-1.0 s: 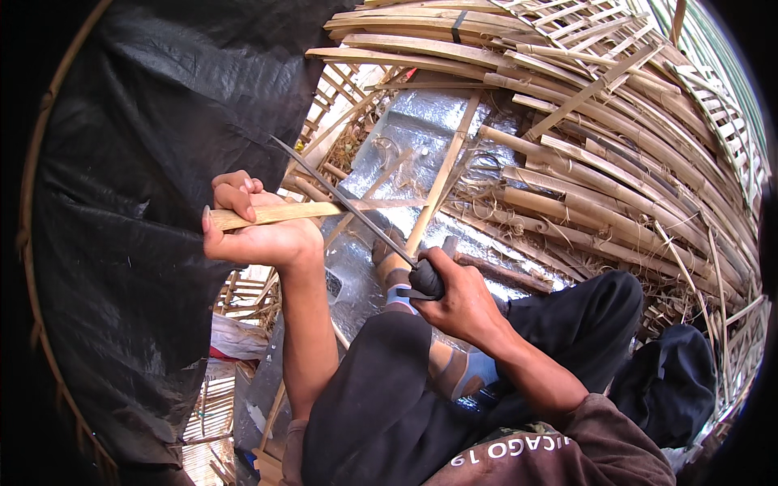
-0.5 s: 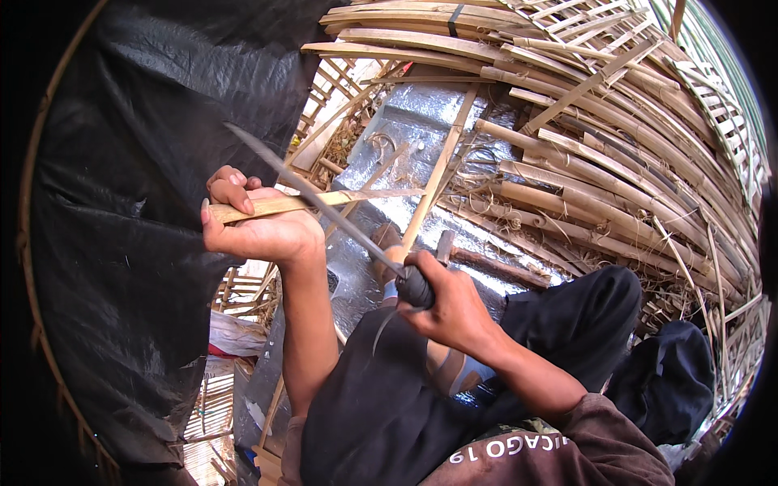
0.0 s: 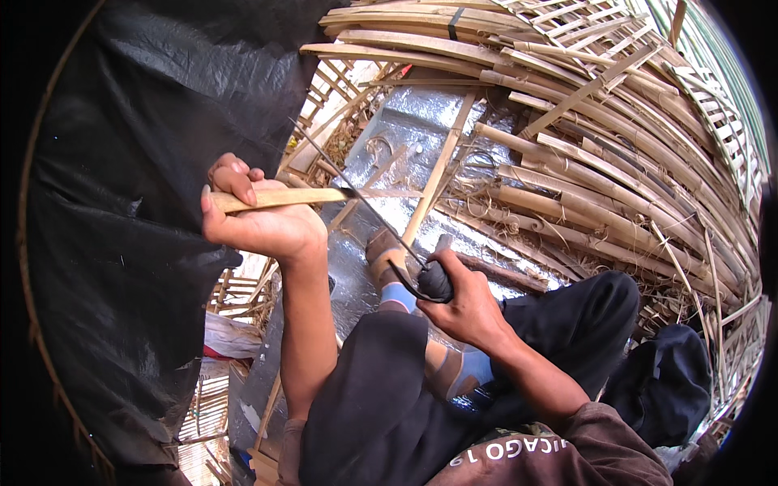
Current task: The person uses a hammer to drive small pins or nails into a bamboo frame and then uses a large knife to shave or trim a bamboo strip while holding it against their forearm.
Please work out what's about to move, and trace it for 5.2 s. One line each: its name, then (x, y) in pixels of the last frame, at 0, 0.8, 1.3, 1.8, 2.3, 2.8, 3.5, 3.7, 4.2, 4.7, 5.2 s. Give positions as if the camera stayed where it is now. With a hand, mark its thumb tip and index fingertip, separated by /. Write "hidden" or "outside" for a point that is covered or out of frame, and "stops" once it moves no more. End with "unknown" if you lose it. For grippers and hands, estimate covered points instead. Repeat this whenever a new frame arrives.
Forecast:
large knife with black handle: (378, 216) (339, 218) (345, 230) (350, 231) (385, 221) (336, 244) (371, 225) (344, 236) (347, 228) (418, 218) (432, 219)
flat bamboo strip: (310, 196) (334, 212) (325, 217) (325, 220) (333, 220) (337, 224) (336, 229) (336, 230) (346, 228) (359, 224) (361, 222)
left hand: (205, 200)/(242, 203) (256, 216)/(290, 218) (215, 237)/(254, 233) (199, 235)/(239, 234) (212, 243)/(256, 240) (210, 246)/(251, 244) (217, 255)/(260, 252) (220, 262)/(269, 255) (235, 252)/(275, 248) (251, 251)/(284, 249) (247, 243)/(284, 242)
right hand: (423, 294)/(432, 263) (417, 291)/(421, 258) (419, 315)/(418, 268) (423, 319)/(424, 282) (443, 307)/(448, 270) (424, 325)/(426, 287) (441, 311)/(440, 275) (438, 314)/(437, 278) (445, 308)/(443, 272) (460, 284)/(464, 257) (475, 281)/(479, 260)

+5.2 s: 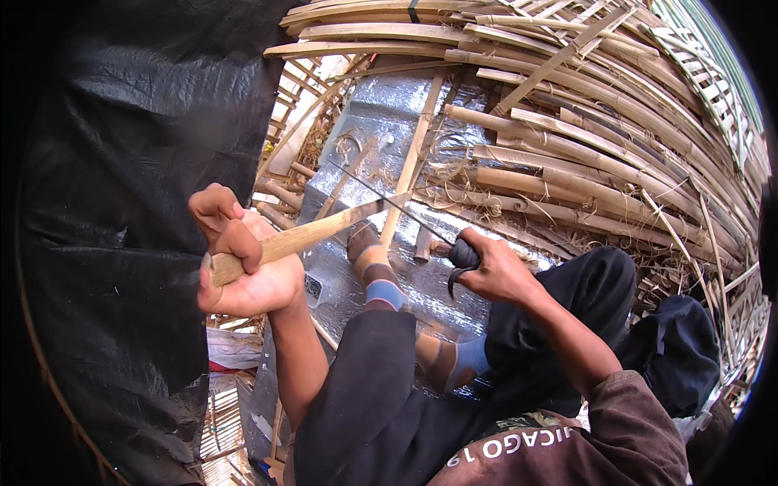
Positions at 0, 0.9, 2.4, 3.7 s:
large knife with black handle: (405, 211) (546, 221) hidden hidden
flat bamboo strip: (316, 231) (252, 212) (327, 221) (395, 219)
left hand: (203, 271)/(245, 262) (103, 297)/(128, 287) (185, 284)/(202, 276) (257, 249)/(269, 244)
right hand: (457, 271)/(460, 248) (559, 260)/(565, 230) (392, 237)/(384, 213) (497, 247)/(492, 235)

